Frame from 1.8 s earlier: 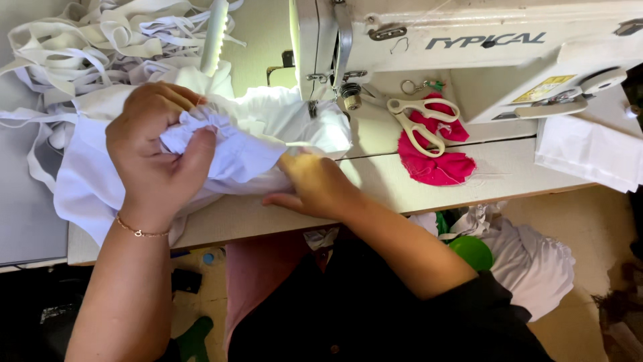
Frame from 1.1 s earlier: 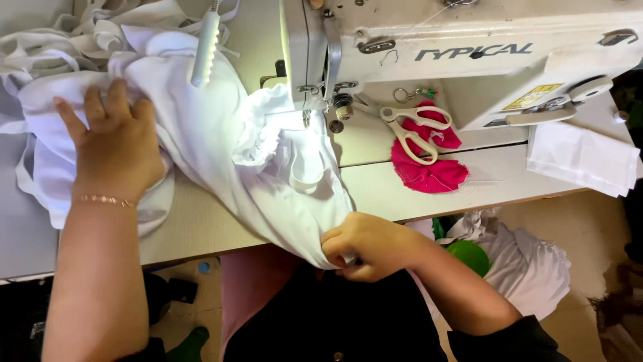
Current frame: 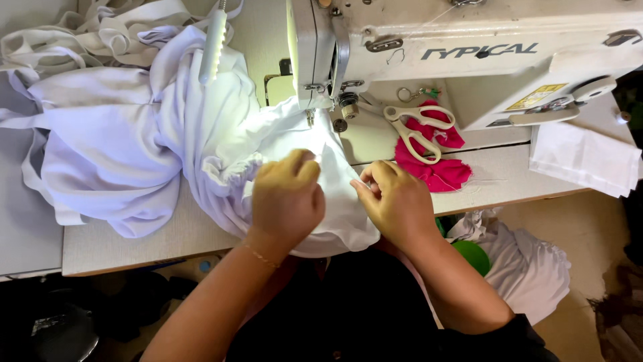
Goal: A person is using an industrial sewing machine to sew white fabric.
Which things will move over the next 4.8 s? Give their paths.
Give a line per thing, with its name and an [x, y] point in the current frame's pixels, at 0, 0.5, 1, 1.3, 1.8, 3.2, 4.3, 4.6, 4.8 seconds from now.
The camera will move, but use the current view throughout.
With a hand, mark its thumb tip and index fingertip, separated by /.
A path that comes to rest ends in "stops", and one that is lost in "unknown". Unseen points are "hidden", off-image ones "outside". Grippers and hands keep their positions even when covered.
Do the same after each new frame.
left hand: [312, 189]/[312, 185] [342, 214]/[341, 217] [349, 231]/[337, 232] [317, 210]/[326, 196] [318, 217]/[327, 206] [302, 185]/[320, 167] [315, 212]/[316, 220] [333, 224]/[332, 225] [319, 221]/[315, 205]
right hand: [356, 189]/[365, 184] [346, 199]/[350, 201] [353, 215]/[354, 221] [340, 219]/[344, 220] [353, 213]/[343, 203] [347, 189]/[322, 158] [353, 195]/[357, 191] [339, 205]/[338, 202] [337, 221]/[337, 224]

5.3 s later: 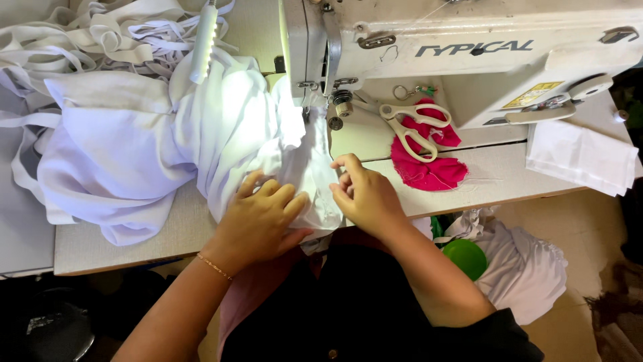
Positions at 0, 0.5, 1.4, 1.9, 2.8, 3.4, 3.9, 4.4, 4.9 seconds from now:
left hand: [310, 228]/[297, 204] [302, 225]/[296, 211] [301, 194]/[300, 183] [295, 203]/[312, 181] [285, 200]/[310, 167] [286, 176]/[311, 153] [285, 157]/[305, 137] [269, 197]/[264, 186] [266, 213]/[253, 202]
right hand: [334, 193]/[335, 172] [328, 202]/[334, 203] [330, 212]/[324, 209] [321, 225]/[322, 191] [311, 228]/[313, 189] [314, 194]/[314, 162] [313, 169]/[311, 139] [316, 171]/[312, 156] [310, 183]/[291, 160]

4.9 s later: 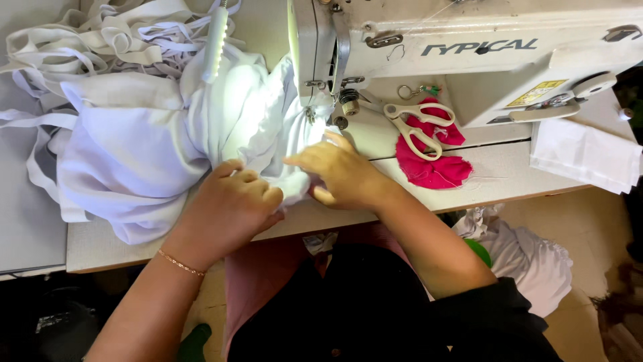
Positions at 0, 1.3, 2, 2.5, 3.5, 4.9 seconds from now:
white fabric garment: [201, 139] [203, 135] [221, 164] [207, 165] stops
left hand: [274, 213]/[261, 202] [235, 184]/[209, 183] [226, 176]/[235, 135] [303, 196]/[298, 186] [319, 214]/[329, 192] [321, 220]/[333, 193]
right hand: [317, 183]/[298, 161] [282, 189]/[290, 165] [336, 305]/[341, 300] [328, 209]/[339, 186] [360, 200]/[356, 191] [355, 206]/[344, 195]

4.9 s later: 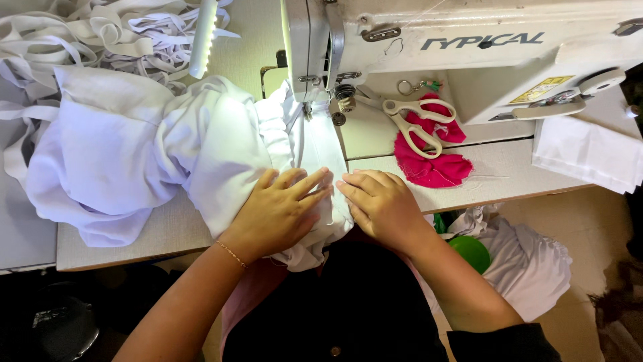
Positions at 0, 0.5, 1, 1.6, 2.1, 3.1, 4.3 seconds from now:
white fabric garment: [199, 159] [194, 154] [194, 152] [192, 150] [193, 145] stops
left hand: [315, 217]/[328, 189] [310, 213]/[322, 197] [303, 189]/[315, 170] [300, 186]/[310, 167] [299, 171]/[310, 148] [307, 216]/[305, 209] [311, 215]/[311, 203]
right hand: [350, 203]/[339, 191] [340, 223]/[323, 204] [343, 201]/[321, 179] [336, 198]/[315, 172] [333, 180]/[315, 152] [329, 185]/[336, 187] [326, 211]/[319, 192]

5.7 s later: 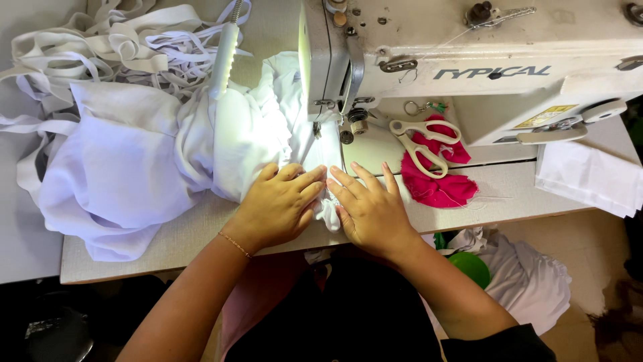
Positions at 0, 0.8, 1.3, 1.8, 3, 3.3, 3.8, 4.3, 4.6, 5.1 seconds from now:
white fabric garment: [201, 156] [198, 154] [208, 196] [213, 207] [204, 187] [211, 185] [208, 201] [217, 209] [209, 197] [203, 185]
left hand: [313, 204]/[318, 191] [285, 202]/[276, 208] [298, 297]/[292, 309] [268, 290]/[278, 278] [303, 196]/[309, 183] [297, 267]/[294, 233] [286, 312]/[281, 322] [298, 353]/[294, 338] [309, 198]/[306, 183] [296, 159]/[294, 148]
right hand: [338, 206]/[327, 181] [351, 186]/[342, 172] [338, 205]/[314, 200] [332, 189]/[328, 181] [335, 203]/[331, 197] [345, 191]/[339, 188] [342, 193]/[316, 181] [329, 205]/[318, 209] [338, 196]/[331, 192] [325, 202]/[319, 200]

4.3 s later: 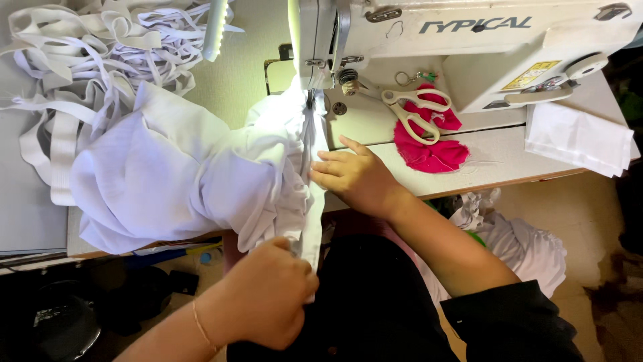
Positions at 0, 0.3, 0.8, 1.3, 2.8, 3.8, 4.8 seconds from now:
white fabric garment: [216, 176] [207, 168] [201, 156] [204, 154] [201, 150] [208, 156] [211, 154]
left hand: [300, 307]/[296, 295] [305, 165]/[302, 151] [291, 131]/[289, 119] [306, 183]/[325, 167] [301, 130]/[295, 95] [314, 190]/[315, 168] [306, 173]/[322, 151]
right hand: [324, 173]/[314, 177] [333, 165]/[326, 161] [320, 171]/[315, 170] [322, 93]/[342, 86] [325, 146]/[323, 121] [325, 174]/[331, 165] [320, 141]/[325, 124]

